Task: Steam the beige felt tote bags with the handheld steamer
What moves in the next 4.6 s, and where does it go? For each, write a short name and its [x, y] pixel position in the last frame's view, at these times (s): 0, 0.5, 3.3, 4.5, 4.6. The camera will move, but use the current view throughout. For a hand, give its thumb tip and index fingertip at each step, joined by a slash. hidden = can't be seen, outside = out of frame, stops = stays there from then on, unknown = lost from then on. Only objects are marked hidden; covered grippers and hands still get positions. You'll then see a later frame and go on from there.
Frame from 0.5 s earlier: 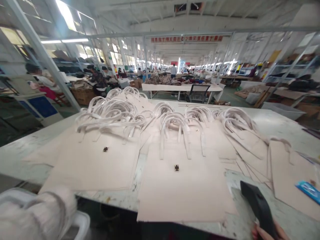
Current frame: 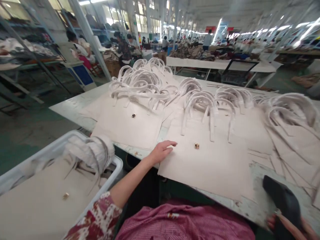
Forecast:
black handheld steamer with hose: hidden [179, 193] [288, 203] [242, 154] [243, 152]
beige felt tote bag with clasp: [202, 160] [202, 161] [211, 141] [185, 153] [185, 153]
left hand: [173, 151]/[179, 148] [173, 156]/[179, 146] [212, 160]/[217, 160] [206, 165]/[212, 158] [203, 173]/[211, 166]

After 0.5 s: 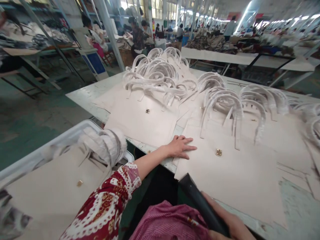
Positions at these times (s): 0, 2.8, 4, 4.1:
black handheld steamer with hose: [202, 207] outside [279, 169] [283, 168]
beige felt tote bag with clasp: [226, 170] [243, 151] [210, 161] [210, 161]
left hand: [190, 159]/[197, 149] [238, 171]/[244, 171] [230, 176]/[237, 168] [227, 184]/[236, 178]
right hand: [206, 229]/[196, 192] outside [289, 182]/[278, 158] [291, 183]/[279, 158]

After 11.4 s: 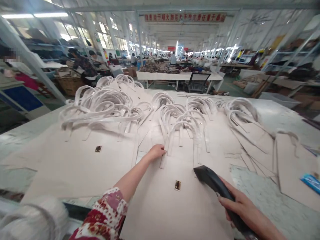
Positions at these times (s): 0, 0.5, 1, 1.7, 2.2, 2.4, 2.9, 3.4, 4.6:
black handheld steamer with hose: [218, 187] [217, 171] [228, 172] [242, 173] [215, 196] [204, 192] [166, 189] [165, 167] [163, 141]
beige felt tote bag with clasp: [178, 201] [178, 200] [179, 201] [190, 200] [181, 209] [177, 209] [176, 213] [175, 206] [167, 197]
left hand: [168, 152]/[164, 153] [166, 153]/[163, 155] [167, 151]/[163, 154] [168, 181]/[171, 185] [153, 196]/[162, 196] [154, 200]/[161, 199] [154, 213]/[161, 208] [155, 215]/[161, 196] [168, 172]/[171, 166]
right hand: [219, 195]/[217, 177] [214, 172]/[214, 160] [225, 174]/[226, 164] [235, 177]/[242, 165] [225, 216]/[214, 184] [206, 203]/[199, 179] [174, 202]/[162, 181] [166, 181]/[161, 159] [161, 147]/[159, 136]

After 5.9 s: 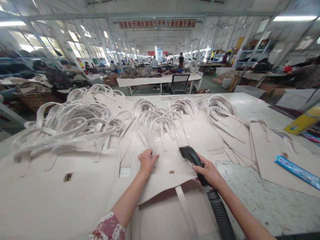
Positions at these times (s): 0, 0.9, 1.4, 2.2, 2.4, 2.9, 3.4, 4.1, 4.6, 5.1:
black handheld steamer with hose: [194, 161] [223, 164] [212, 195] [162, 189] [160, 177] [172, 170] [211, 191] [201, 151] [210, 150] [216, 150]
beige felt tote bag with clasp: [170, 175] [182, 192] [175, 219] [171, 227] [172, 226] [172, 222] [173, 213] [176, 203] [185, 205] [185, 205]
left hand: [157, 155]/[153, 155] [159, 193]/[164, 198] [155, 209]/[168, 197] [163, 224]/[168, 217] [162, 228]/[169, 216] [163, 229]/[169, 210] [166, 206]/[180, 186] [171, 205]/[177, 186] [172, 204]/[176, 178] [172, 205]/[176, 178]
right hand: [196, 167]/[195, 153] [224, 179]/[229, 164] [220, 211]/[208, 181] [166, 202]/[154, 185] [164, 193]/[156, 172] [173, 185]/[171, 162] [211, 203]/[209, 178] [199, 154]/[199, 143] [208, 152]/[209, 143] [213, 152]/[215, 143]

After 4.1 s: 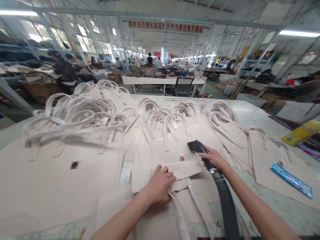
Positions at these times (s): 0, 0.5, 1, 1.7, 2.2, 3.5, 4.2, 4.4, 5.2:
black handheld steamer with hose: [201, 151] [209, 151] [215, 152] [168, 149] [168, 143] [262, 222] [240, 225] [237, 221] [192, 203]
beige felt tote bag with clasp: [175, 197] [183, 200] [183, 200] [183, 200] [183, 200] [183, 200] [183, 200] [183, 200] hidden
beige felt tote bag with clasp: [178, 156] [178, 156] [178, 156] [178, 156] [178, 156] [170, 175] [170, 180] [170, 179] [158, 229]
left hand: [170, 198]/[176, 181] [171, 197]/[176, 174] [171, 198]/[176, 175] [176, 201]/[178, 176] [177, 202]/[179, 177] [171, 145]/[169, 137] [170, 146]/[170, 143] [161, 152]/[157, 137] [155, 230]/[168, 213]
right hand: [200, 154]/[200, 144] [208, 152]/[209, 145] [213, 153]/[214, 145] [170, 154]/[164, 143] [167, 151]/[163, 137] [270, 237]/[262, 211] outside/[242, 214] [240, 235]/[238, 210] [201, 219]/[187, 187]

